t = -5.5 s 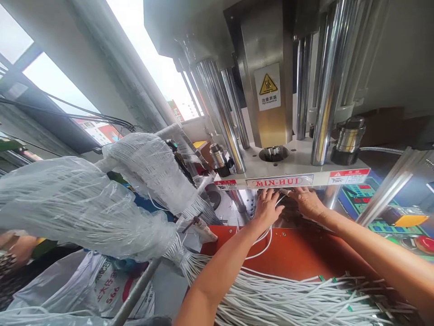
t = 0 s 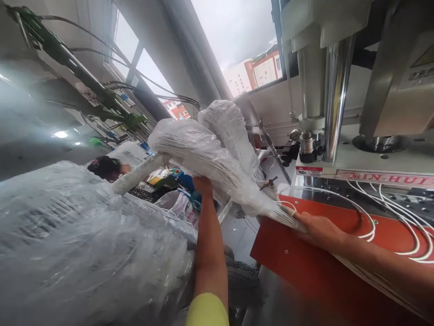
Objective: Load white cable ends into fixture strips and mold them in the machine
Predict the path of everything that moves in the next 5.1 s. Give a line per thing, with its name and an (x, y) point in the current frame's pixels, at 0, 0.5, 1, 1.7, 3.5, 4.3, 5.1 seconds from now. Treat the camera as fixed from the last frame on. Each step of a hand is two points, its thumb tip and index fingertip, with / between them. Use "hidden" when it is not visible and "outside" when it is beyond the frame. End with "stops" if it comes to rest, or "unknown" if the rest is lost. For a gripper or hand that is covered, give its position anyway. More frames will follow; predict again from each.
large white cable bundle in plastic wrap: (241, 186) (231, 181) (236, 183) (230, 185) stops
small bunch of white cables: hidden hidden hidden hidden (373, 279) outside outside
right hand: (298, 229)/(287, 208) (305, 254)/(297, 235) outside (392, 255)/(388, 256) outside outside outside

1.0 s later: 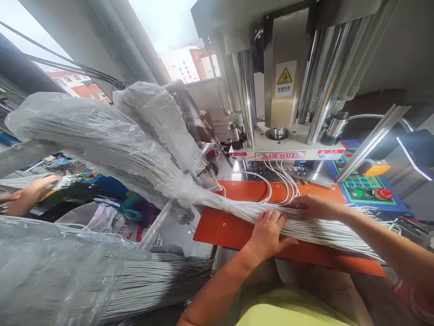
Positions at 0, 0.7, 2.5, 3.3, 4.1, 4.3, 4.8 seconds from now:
large white cable bundle in plastic wrap: (170, 178) (163, 183) stops
small bunch of white cables: hidden hidden (267, 222) (292, 250) (286, 240) (288, 244) (290, 246)
left hand: (298, 240)/(287, 215) (262, 241)/(258, 224) (256, 227)/(260, 222) (319, 217)/(317, 217) (300, 215)/(296, 216) (305, 221)/(301, 222) (302, 209)/(302, 217)
right hand: (300, 212)/(296, 211) (274, 203)/(274, 205) (346, 195)/(335, 195) (328, 202)/(318, 182) (365, 203)/(379, 190) (355, 196)/(346, 176) (300, 198)/(289, 201)

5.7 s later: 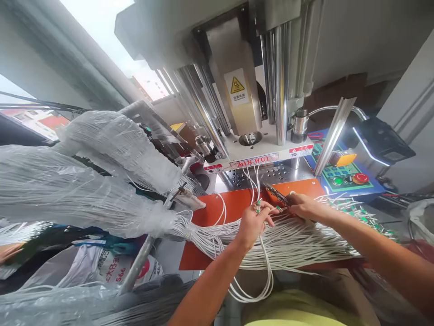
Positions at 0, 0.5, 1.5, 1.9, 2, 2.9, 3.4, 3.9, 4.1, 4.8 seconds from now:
small bunch of white cables: (267, 261) (273, 261) (274, 261) (276, 259) (275, 259) (273, 254) stops
left hand: (272, 207)/(276, 208) (284, 215)/(283, 217) (283, 213)/(284, 212) (279, 218)/(279, 216) (276, 219)/(277, 217) (278, 207)/(273, 207) (281, 209)/(277, 209) (279, 209)/(277, 209) (279, 208)/(276, 208) (267, 198)/(267, 196)

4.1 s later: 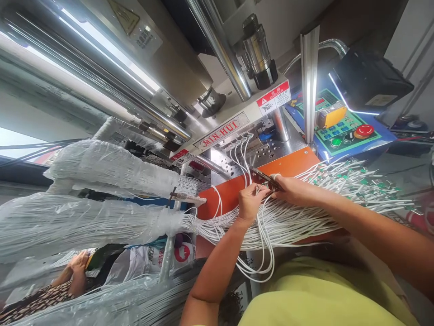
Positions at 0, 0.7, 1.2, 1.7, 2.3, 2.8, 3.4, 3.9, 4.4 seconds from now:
left hand: (269, 190)/(267, 190) (255, 183)/(256, 180) (261, 188)/(261, 188) (261, 188)/(262, 188) (262, 186)/(262, 185) (241, 187)/(242, 178) (247, 184)/(245, 184) (255, 184)/(256, 184) (261, 185)/(260, 185)

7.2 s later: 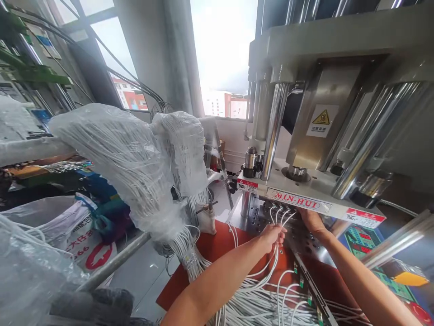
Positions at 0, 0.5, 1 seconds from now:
small bunch of white cables: (277, 237) (287, 250) (230, 215)
left hand: (283, 223)/(285, 232) (296, 246)/(294, 258) (224, 183)/(213, 187)
right hand: (294, 203)/(292, 202) (297, 215)/(298, 215) (361, 274)/(366, 283)

